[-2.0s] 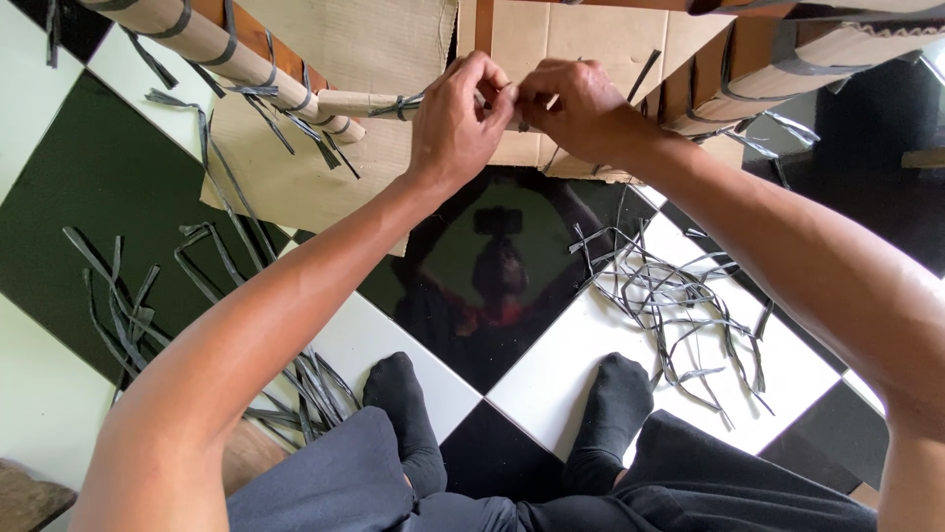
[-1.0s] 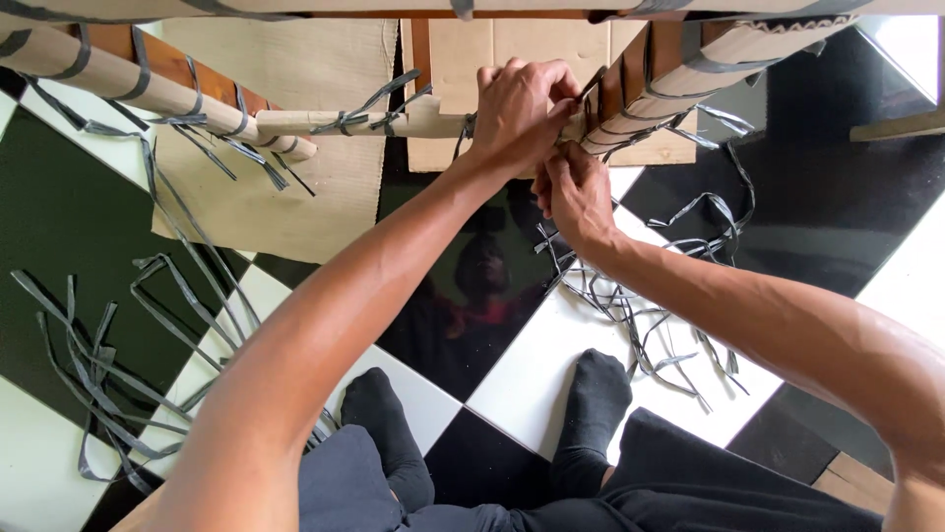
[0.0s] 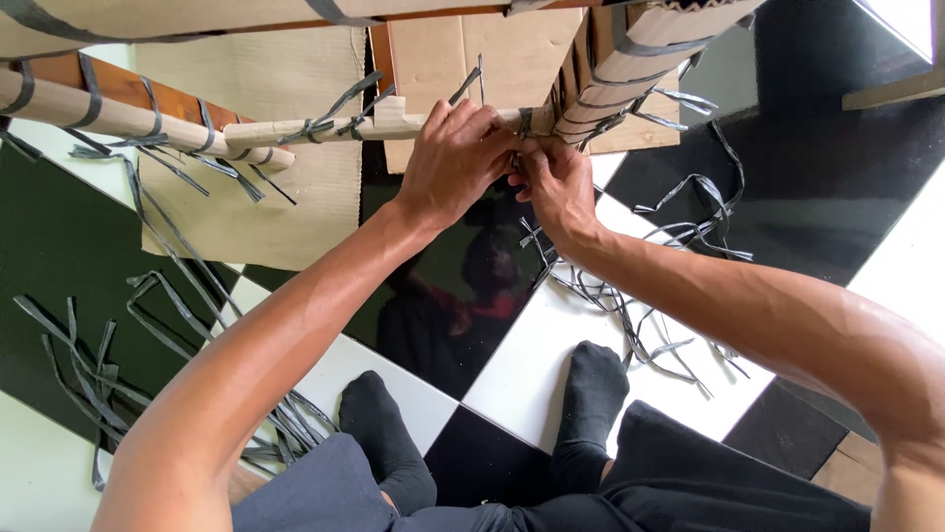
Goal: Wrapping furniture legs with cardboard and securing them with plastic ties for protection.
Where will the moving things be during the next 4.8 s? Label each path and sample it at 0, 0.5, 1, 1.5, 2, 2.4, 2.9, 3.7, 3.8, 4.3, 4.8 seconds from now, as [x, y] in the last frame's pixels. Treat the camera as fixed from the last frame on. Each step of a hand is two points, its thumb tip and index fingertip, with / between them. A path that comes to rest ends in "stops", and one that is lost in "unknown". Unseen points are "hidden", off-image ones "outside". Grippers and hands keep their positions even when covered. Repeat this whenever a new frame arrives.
thin black plastic tie: [480, 118] [480, 118] [480, 118] [480, 118] [481, 117] [473, 120] [467, 123] [460, 127] [463, 126] [461, 121] [470, 122]
left hand: [514, 147]/[513, 139] [506, 131]/[511, 121] [528, 172]/[513, 173] [524, 147]/[524, 154] [468, 140]/[478, 152] [463, 157]/[472, 169] [462, 167]/[469, 178] [448, 127]/[445, 144] [445, 116]/[443, 134] [443, 102]/[436, 117] [454, 121]/[456, 131]
right hand: [525, 146]/[517, 150] [555, 174]/[542, 158] [628, 89]/[622, 76] [682, 53]/[667, 46] [596, 168]/[586, 183] [479, 122]/[479, 98] [471, 109]/[476, 116] [473, 117]/[473, 114] [475, 120]/[468, 117] [474, 122]/[471, 126] [475, 107]/[477, 118]

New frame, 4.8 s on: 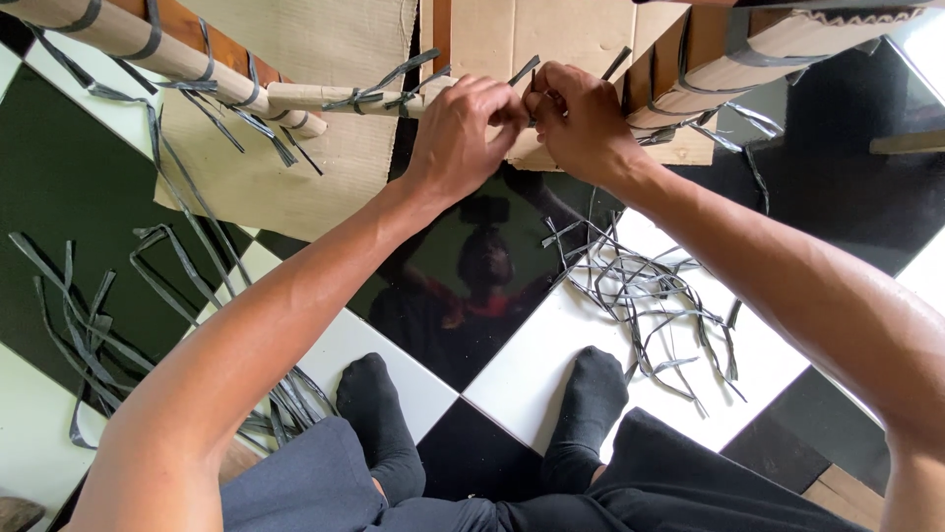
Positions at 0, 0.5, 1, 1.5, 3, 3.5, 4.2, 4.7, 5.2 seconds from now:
left hand: [517, 109]/[517, 119] [528, 120]/[522, 113] [525, 120]/[522, 117] [524, 111]/[514, 113] [525, 109]/[521, 107] [526, 112]/[524, 107] [536, 112]/[521, 102] [544, 115]/[522, 104] [524, 103]/[516, 101]
right hand: [537, 99]/[538, 109] [544, 99]/[541, 107] [546, 112]/[549, 113] [540, 108]/[547, 99] [549, 114]/[548, 102] [543, 109]/[552, 106] [544, 110]/[551, 103] [544, 112]/[548, 105] [553, 121]/[557, 117]

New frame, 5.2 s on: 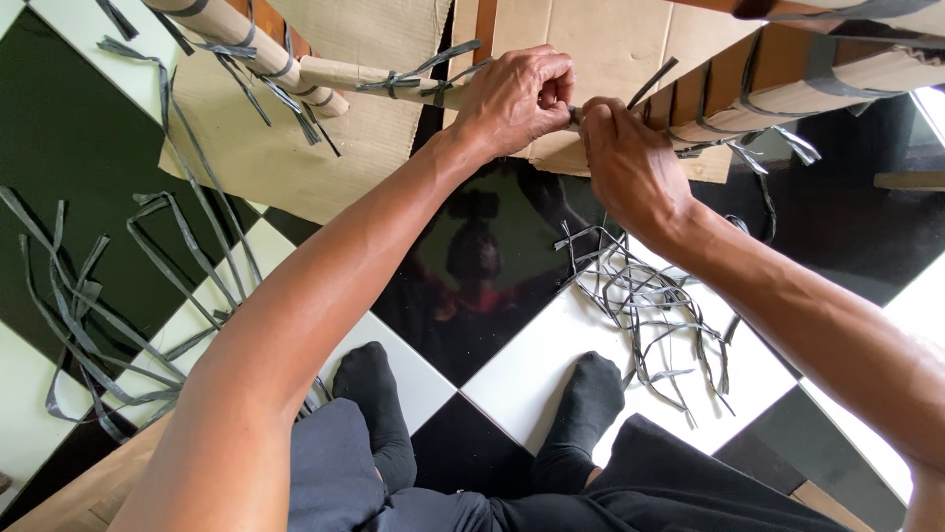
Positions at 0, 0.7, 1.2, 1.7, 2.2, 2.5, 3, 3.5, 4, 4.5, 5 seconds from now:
thin black plastic tie: hidden hidden hidden hidden hidden hidden [615, 210] [613, 207] [516, 235] [413, 147] [377, 59]
left hand: [563, 106]/[557, 103] [556, 81]/[567, 79] [542, 30]/[545, 32] [532, 59]/[544, 53] [369, 213]/[363, 212] [330, 232]/[326, 227] [336, 214]/[332, 214] [345, 215]/[340, 215] [409, 219]/[416, 194] [419, 185]/[430, 191] [366, 146]/[375, 144]
right hand: [591, 127]/[596, 123] [576, 242]/[574, 235] [593, 211]/[597, 205] [617, 238]/[616, 224] [703, 214]/[717, 232] [666, 196]/[673, 206] [636, 203]/[643, 222] [622, 206]/[616, 217] [512, 204]/[511, 204] [438, 131]/[433, 133] [379, 51]/[378, 58]

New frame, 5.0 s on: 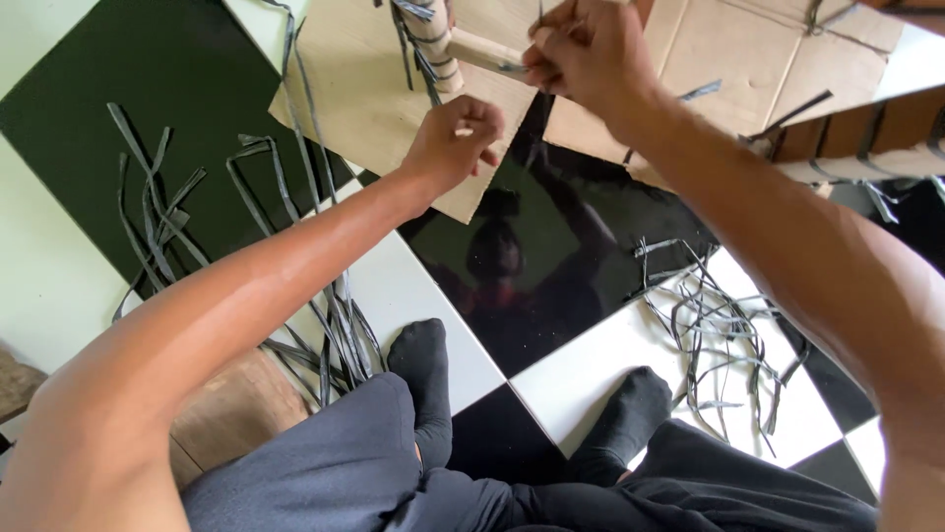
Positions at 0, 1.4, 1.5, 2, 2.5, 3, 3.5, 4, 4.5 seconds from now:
thin black plastic tie: [534, 44] [491, 64] [496, 56] [484, 53] [481, 45] [482, 46] [484, 42] [487, 68] [483, 65]
left hand: [498, 127]/[502, 126] [452, 96]/[467, 104] [458, 87]/[465, 102] [497, 72]/[493, 71] [490, 52]/[488, 59] [486, 51]/[477, 63] [493, 40]/[481, 53] [477, 88]/[484, 42] [481, 67]/[492, 68]
right hand: [540, 37]/[535, 44] outside/[523, 1] outside [484, 33]/[494, 23] [479, 32]/[492, 29] [495, 58]/[487, 50] [499, 71]/[500, 76] [499, 60]/[487, 57] [489, 50]/[496, 44]

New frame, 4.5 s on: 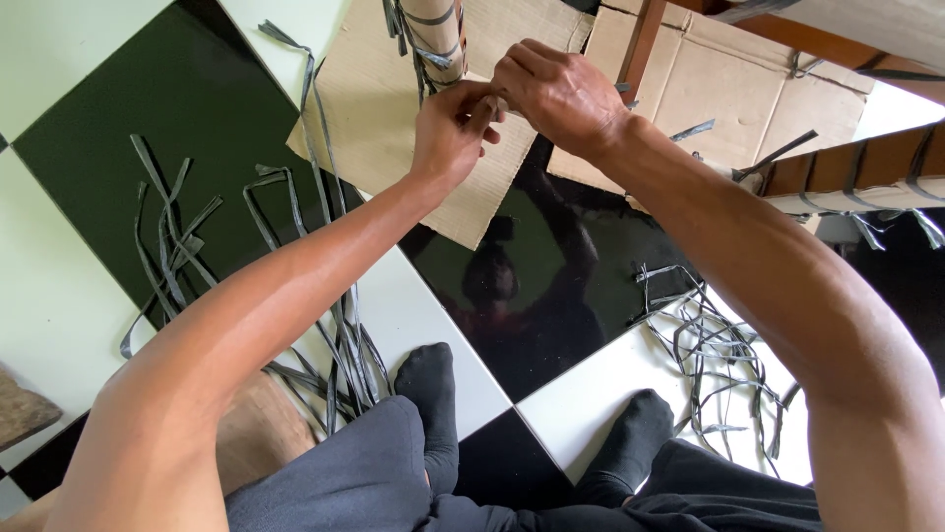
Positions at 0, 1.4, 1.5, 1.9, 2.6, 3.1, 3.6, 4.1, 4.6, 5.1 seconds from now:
thin black plastic tie: [496, 100] [504, 95] [505, 92] [502, 89] [492, 90] [499, 86] [505, 93] [508, 93] [503, 93] [510, 86]
left hand: [494, 102]/[504, 103] [477, 144]/[474, 154] [477, 142]/[474, 154] [473, 117]/[477, 133] [486, 82]/[492, 92] [492, 124]/[494, 127] [503, 99]/[506, 86] [506, 98]/[505, 95] [495, 97]/[497, 63] [496, 90]/[507, 75]
right hand: [502, 86]/[508, 82] [513, 84]/[519, 83] [510, 81]/[513, 75] [509, 72]/[508, 68] [503, 97]/[495, 91] [502, 80]/[501, 86] [514, 91]/[511, 81] [524, 81]/[516, 79] [508, 81]/[518, 72] [520, 74]/[526, 67]

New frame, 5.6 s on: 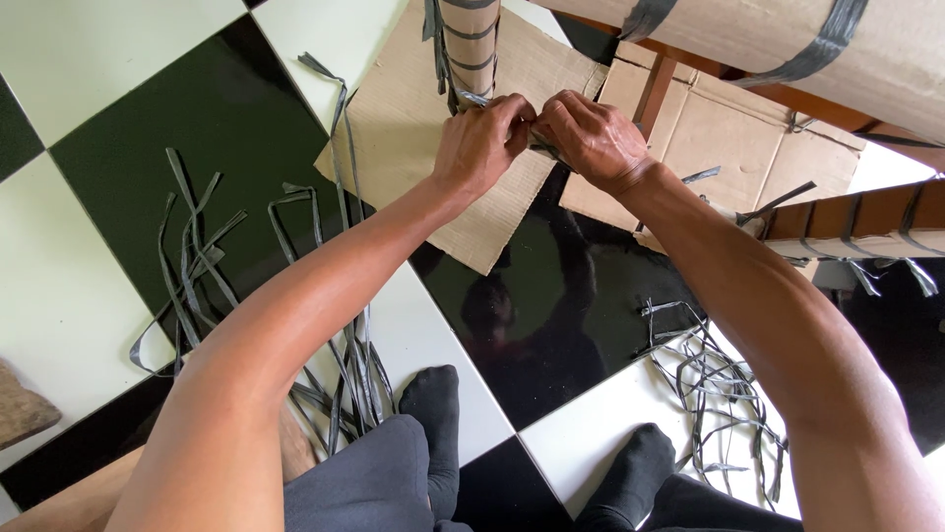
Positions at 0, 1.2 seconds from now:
left hand: [526, 131]/[521, 123] [499, 150]/[502, 129]
right hand: [542, 118]/[552, 116] [569, 113]/[565, 100]

